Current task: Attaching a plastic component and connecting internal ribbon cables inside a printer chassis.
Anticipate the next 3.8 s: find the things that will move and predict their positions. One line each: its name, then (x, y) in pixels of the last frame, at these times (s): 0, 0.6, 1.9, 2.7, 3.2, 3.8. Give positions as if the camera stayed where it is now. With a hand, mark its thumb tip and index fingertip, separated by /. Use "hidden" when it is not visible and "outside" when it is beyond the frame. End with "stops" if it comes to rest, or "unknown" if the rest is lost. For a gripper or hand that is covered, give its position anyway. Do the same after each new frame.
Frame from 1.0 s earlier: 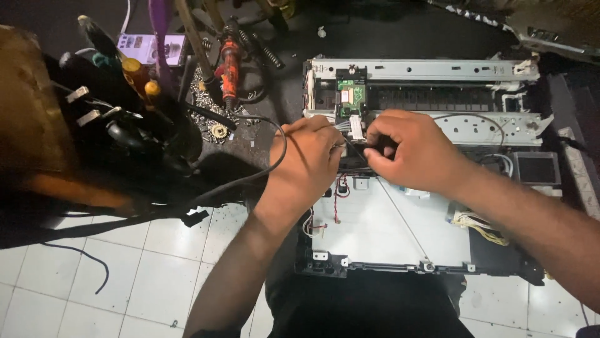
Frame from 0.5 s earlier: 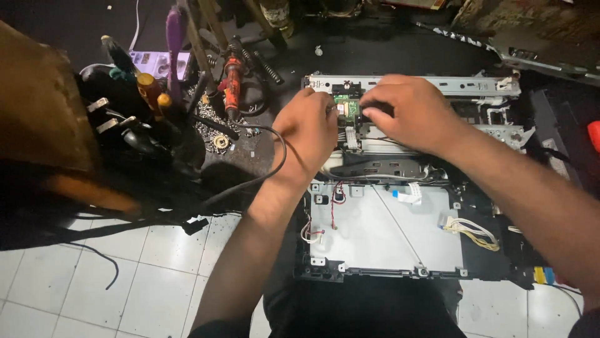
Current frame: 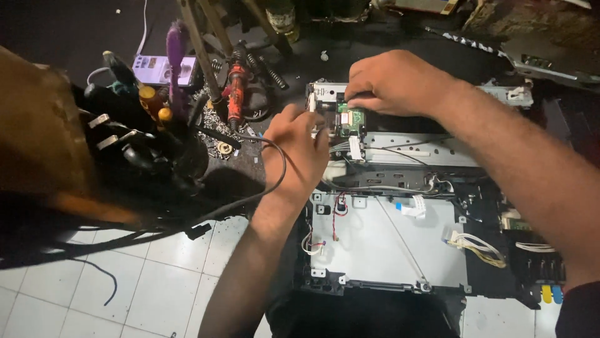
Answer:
left hand: (326, 130)/(319, 120) (341, 128)/(310, 84) (348, 115)/(295, 54) (344, 120)/(306, 48) (343, 119)/(314, 43) (317, 125)/(295, 82)
right hand: (352, 106)/(352, 104) (351, 108)/(358, 105) (351, 106)/(361, 104) (357, 106)/(363, 99) (349, 107)/(372, 98) (349, 107)/(361, 103)

